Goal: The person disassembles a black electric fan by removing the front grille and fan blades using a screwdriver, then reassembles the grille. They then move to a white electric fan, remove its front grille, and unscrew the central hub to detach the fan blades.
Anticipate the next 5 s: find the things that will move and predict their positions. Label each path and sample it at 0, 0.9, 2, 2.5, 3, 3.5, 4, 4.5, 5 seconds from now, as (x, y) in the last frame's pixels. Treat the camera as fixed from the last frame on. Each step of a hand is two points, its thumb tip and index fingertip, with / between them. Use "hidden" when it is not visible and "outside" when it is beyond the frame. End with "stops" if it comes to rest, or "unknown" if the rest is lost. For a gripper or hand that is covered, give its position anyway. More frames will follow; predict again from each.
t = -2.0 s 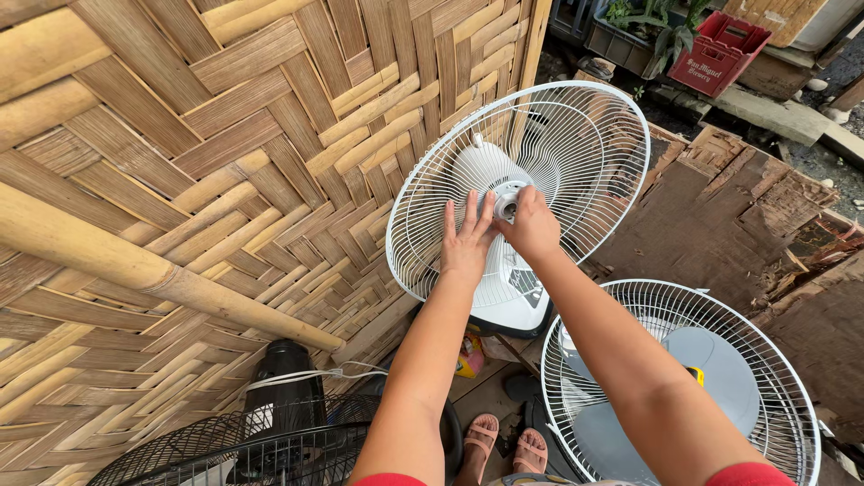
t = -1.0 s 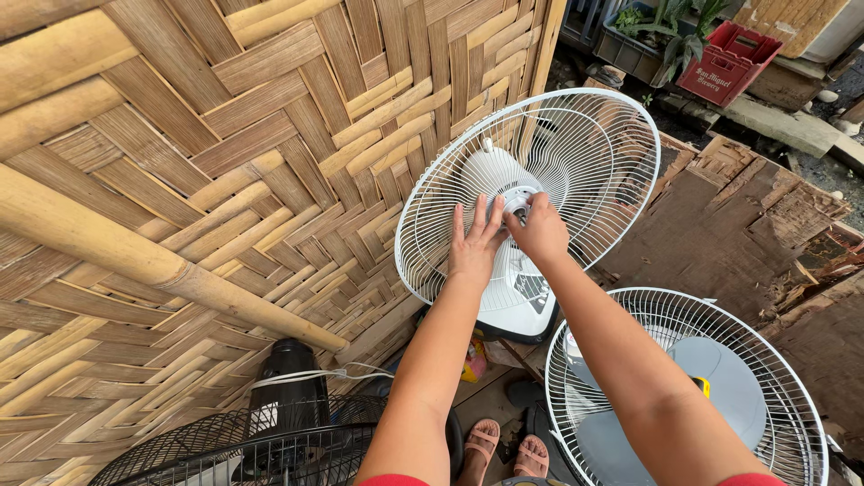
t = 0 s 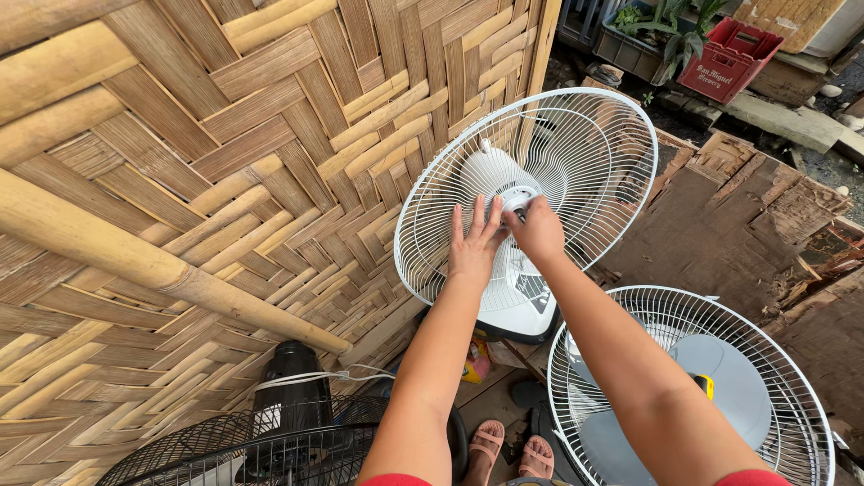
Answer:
left hand: (490, 246)/(505, 226) (487, 247)/(506, 227) (484, 247)/(505, 226) (486, 248)/(506, 225) (489, 247)/(506, 226) (488, 249)/(505, 227) (487, 248)/(507, 227) (485, 248)/(501, 231) (497, 206)/(508, 189)
right hand: (506, 209)/(530, 207) (504, 212)/(530, 209) (513, 211)/(519, 216) (503, 215)/(528, 208) (510, 210)/(523, 220) (506, 201)/(530, 226) (520, 196)/(519, 229) (520, 197)/(512, 226) (503, 218)/(518, 210)

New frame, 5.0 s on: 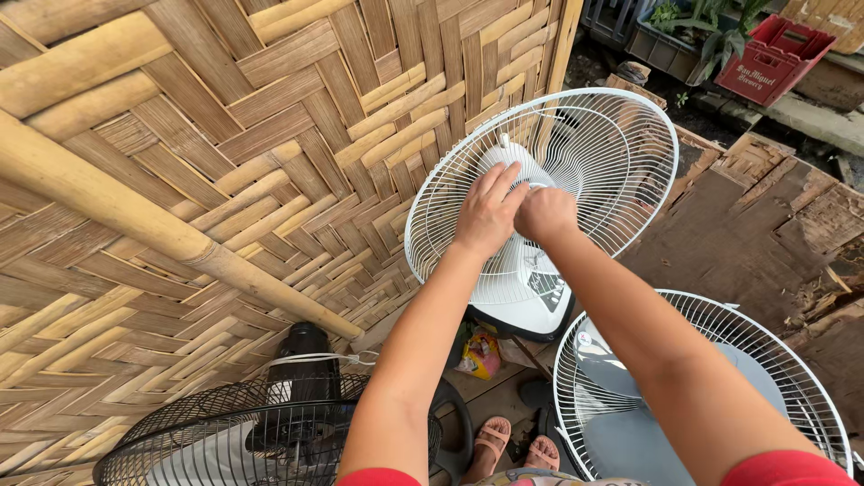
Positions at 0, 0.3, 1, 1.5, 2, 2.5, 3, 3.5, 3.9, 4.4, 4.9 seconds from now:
left hand: (512, 200)/(525, 183) (516, 137)/(527, 105) (504, 123)/(502, 120) (504, 121)/(502, 117) (508, 119)/(507, 114) (511, 118)/(507, 114) (509, 113)/(507, 110) (512, 117)/(511, 109) (498, 124)/(504, 115) (514, 124)/(520, 94) (543, 217)/(538, 231)
right hand: (519, 213)/(534, 207) (512, 214)/(527, 215) (515, 219)/(530, 209) (514, 215)/(528, 212) (515, 219)/(528, 225) (541, 187)/(524, 222) (532, 188)/(529, 221) (542, 188)/(530, 221) (613, 232)/(589, 254) (614, 266)/(605, 279) (612, 306)/(605, 313)

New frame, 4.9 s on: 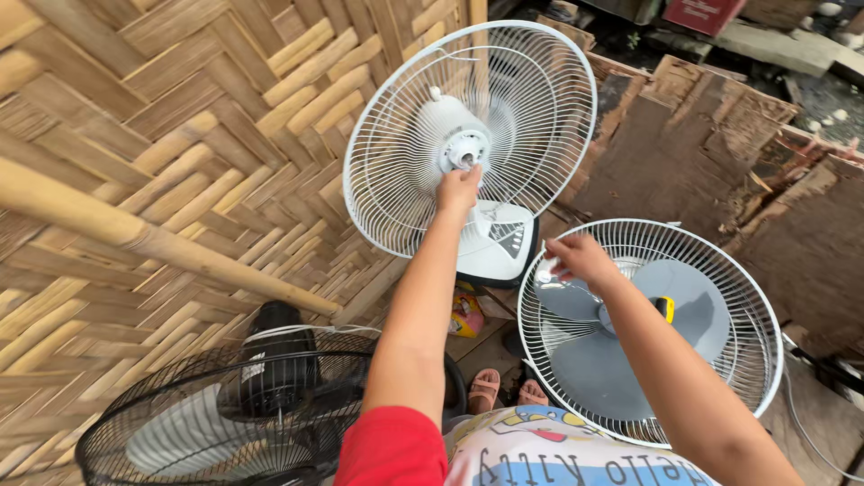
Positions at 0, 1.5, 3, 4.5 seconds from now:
gray three-blade fan propeller: (621, 316) (629, 323) (643, 297) (758, 360)
yellow and black screwdriver: (666, 311) (666, 311) (700, 334) outside
left hand: (479, 168)/(477, 183) (591, 344)/(582, 333) (581, 312)/(580, 291) (653, 341)/(659, 326)
right hand: (550, 244)/(546, 253) (652, 395)/(667, 387) (672, 366)/(684, 360) outside

